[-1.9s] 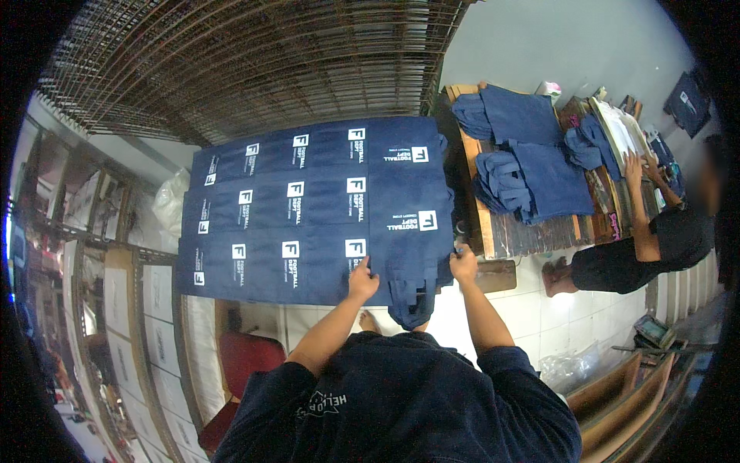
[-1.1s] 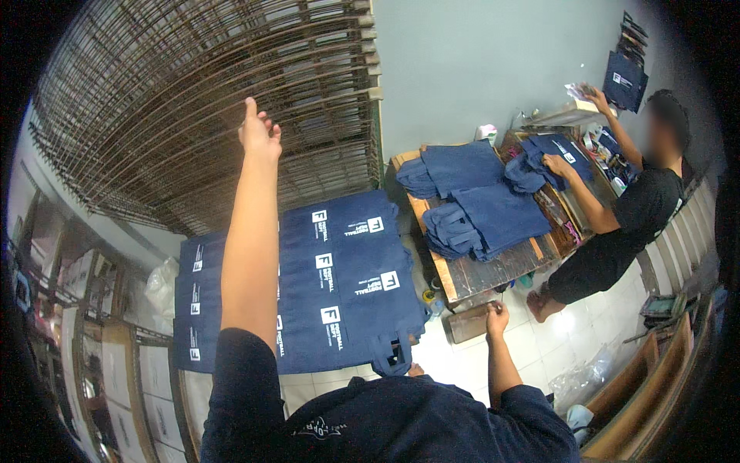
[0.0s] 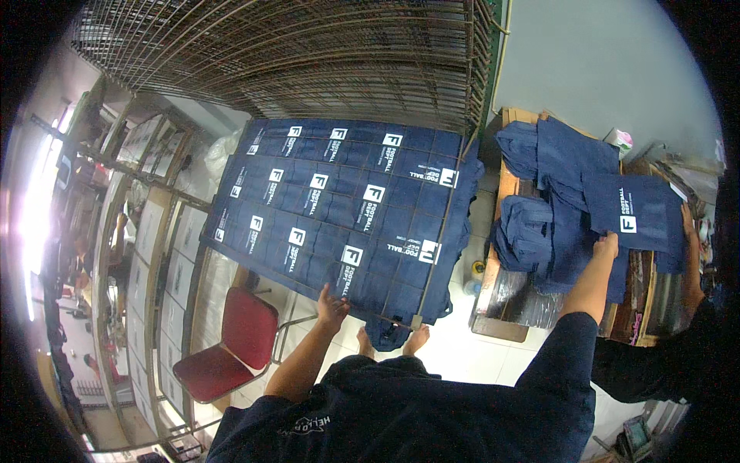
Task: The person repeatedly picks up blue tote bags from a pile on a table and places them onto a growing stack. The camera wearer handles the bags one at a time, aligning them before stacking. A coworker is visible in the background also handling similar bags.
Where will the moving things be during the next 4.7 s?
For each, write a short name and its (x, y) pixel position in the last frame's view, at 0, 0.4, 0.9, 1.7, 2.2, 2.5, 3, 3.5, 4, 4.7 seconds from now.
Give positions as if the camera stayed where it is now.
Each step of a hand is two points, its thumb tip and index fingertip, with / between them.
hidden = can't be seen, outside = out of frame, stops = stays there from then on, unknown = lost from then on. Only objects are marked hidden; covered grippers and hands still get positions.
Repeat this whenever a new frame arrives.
blue printed tote bag: (630, 213) (591, 196) (363, 263) (236, 212) (229, 141) (260, 146) (265, 142) (266, 143) (268, 141) (253, 140)
left hand: (329, 287)/(339, 294) (406, 321)/(412, 300) (352, 247)/(358, 232) (215, 201)/(224, 188) (204, 232)/(202, 229) (270, 375)/(268, 376) (265, 352)/(268, 352) (257, 349)/(259, 350) (255, 349)/(257, 349) (276, 332)/(280, 327)
right hand: (610, 228)/(607, 235) (590, 213)/(589, 216) (407, 291)/(399, 276) (308, 238)/(313, 212) (260, 162)/(268, 145) (286, 158)/(295, 147) (289, 156)/(299, 144) (287, 155)/(298, 143) (283, 153)/(295, 142) (284, 204)/(278, 188)

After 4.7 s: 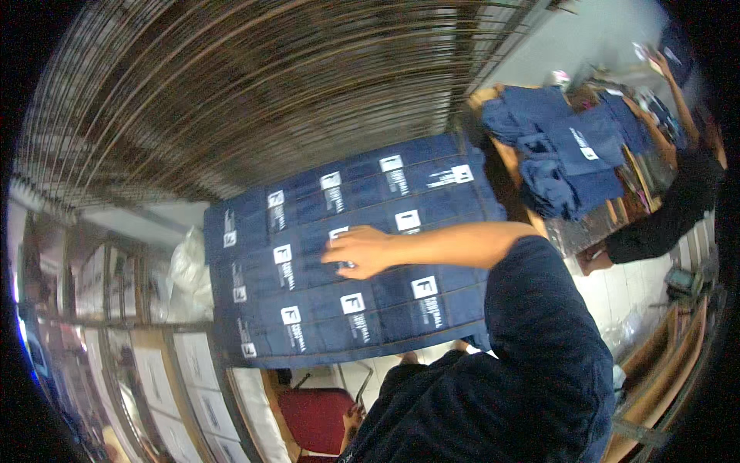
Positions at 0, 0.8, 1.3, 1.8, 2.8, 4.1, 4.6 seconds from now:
blue printed tote bag: (582, 142) (597, 146) (637, 181) (634, 293) (310, 293) (273, 218) (276, 216)
left hand: (358, 407)/(357, 401) (379, 409)/(370, 406) (490, 255)/(483, 258) (515, 232)/(517, 231) (312, 253)/(320, 245) (259, 247)/(251, 248) (259, 247)/(250, 250)
right hand: (344, 274)/(327, 260) (508, 153)/(522, 135) (598, 162)/(591, 138) (692, 288)/(686, 278) (485, 160)/(434, 156) (347, 162)/(344, 155) (349, 166)/(345, 159)

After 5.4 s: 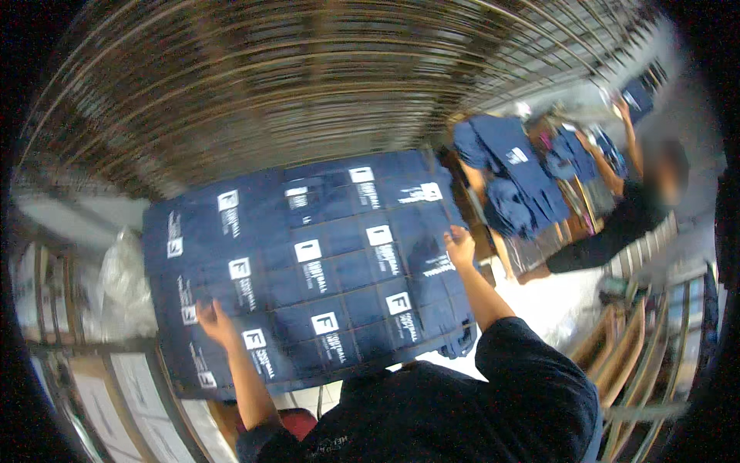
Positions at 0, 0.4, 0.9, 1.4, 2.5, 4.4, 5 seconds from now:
blue printed tote bag: (512, 154) (512, 154) (515, 158) (564, 208) (292, 197) stops
blue printed tote bag: hidden hidden hidden hidden hidden (573, 168) (543, 189)
left hand: (216, 301)/(202, 301) (323, 376)/(307, 370) (360, 404)/(346, 402) (467, 261)/(489, 267) (249, 297)/(232, 284) (309, 418)/(305, 415) (410, 346)/(400, 337)
right hand: (445, 234)/(452, 227) (525, 206)/(530, 204) (515, 187)/(518, 192) (589, 215)/(590, 197) (366, 211)/(356, 191) (535, 218)/(538, 225) (560, 224)/(561, 219)

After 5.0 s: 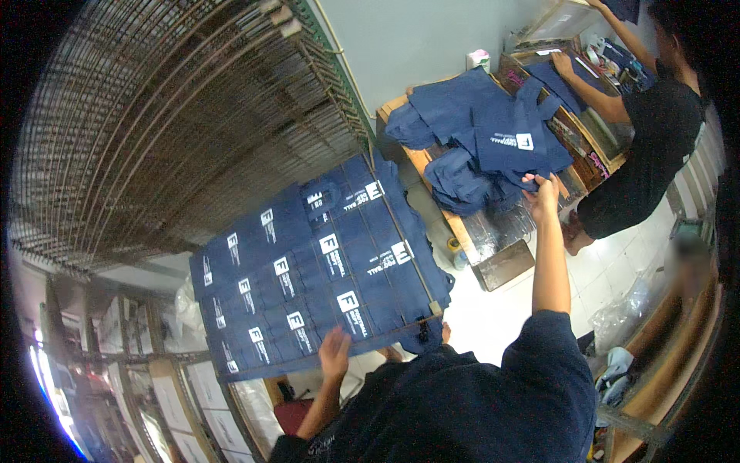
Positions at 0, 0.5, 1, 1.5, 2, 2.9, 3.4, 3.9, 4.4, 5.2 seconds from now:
blue printed tote bag: (512, 139) (511, 279) (398, 235) (335, 199) (335, 199) (325, 203) (319, 200) stops
left hand: (348, 339)/(344, 331) (421, 245)/(441, 248) (330, 264)/(326, 251) (298, 241)/(290, 239) (296, 241)/(288, 239) (299, 245)/(290, 244) (305, 278)/(290, 274) (344, 338)/(341, 338) (354, 391)/(357, 396) (341, 398)/(338, 398)
right hand: (537, 178)/(544, 170) (605, 285)/(592, 246) (483, 164)/(468, 147) (394, 134)/(392, 125) (392, 143)/(390, 138) (452, 218)/(455, 207) (497, 291)/(504, 281) (482, 303)/(487, 295) (499, 262)/(501, 258) (528, 138)/(517, 153)

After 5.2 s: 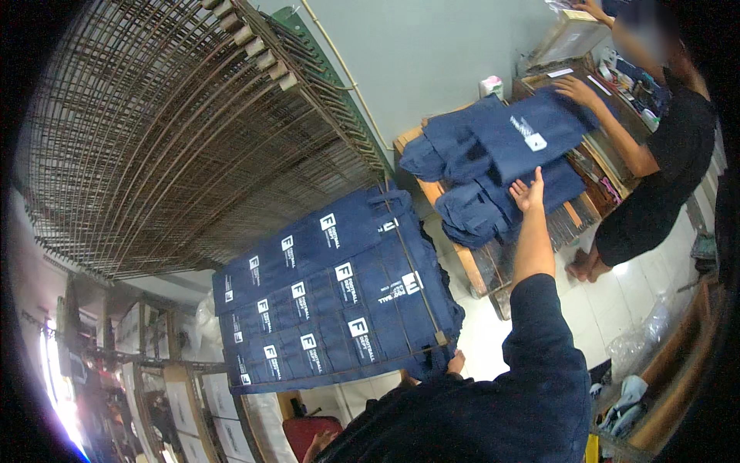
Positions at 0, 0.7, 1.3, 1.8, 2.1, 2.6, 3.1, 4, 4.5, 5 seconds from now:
blue printed tote bag: (532, 131) (424, 224) (309, 319) (222, 342) (205, 324) (238, 326) stops
left hand: (347, 418)/(345, 418) (414, 303)/(407, 281) (277, 332)/(270, 318) (203, 352)/(201, 347) (200, 356)/(196, 353) (237, 354)/(228, 357) (237, 353)/(227, 355) (238, 354)/(229, 355) (236, 364)/(226, 366) (282, 388)/(269, 382)
right hand: (538, 166)/(530, 182) (437, 233)/(440, 235) (410, 333)/(392, 333) (273, 336)/(270, 318) (252, 329)/(250, 311) (272, 333)/(271, 328) (274, 334)/(272, 329) (272, 334)/(272, 328) (287, 322)/(287, 313) (493, 257)/(497, 261)

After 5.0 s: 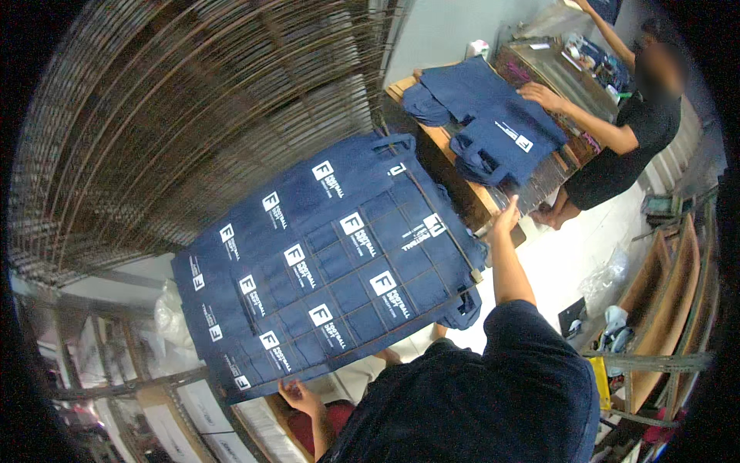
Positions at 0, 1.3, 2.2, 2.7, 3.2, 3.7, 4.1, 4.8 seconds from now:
blue printed tote bag: (512, 137) (481, 251) (275, 278) (268, 288) (266, 290) (264, 292) stops
left hand: (298, 383)/(280, 380) (351, 273)/(394, 253) (243, 342)/(232, 332) (242, 337)/(233, 336) stops
right hand: (507, 194)/(505, 199) (606, 254)/(586, 244) (332, 226)/(323, 225) (307, 238)/(302, 234) (310, 240)/(302, 233) (315, 239)/(310, 234) (315, 241)/(309, 236) (396, 258)/(397, 245)

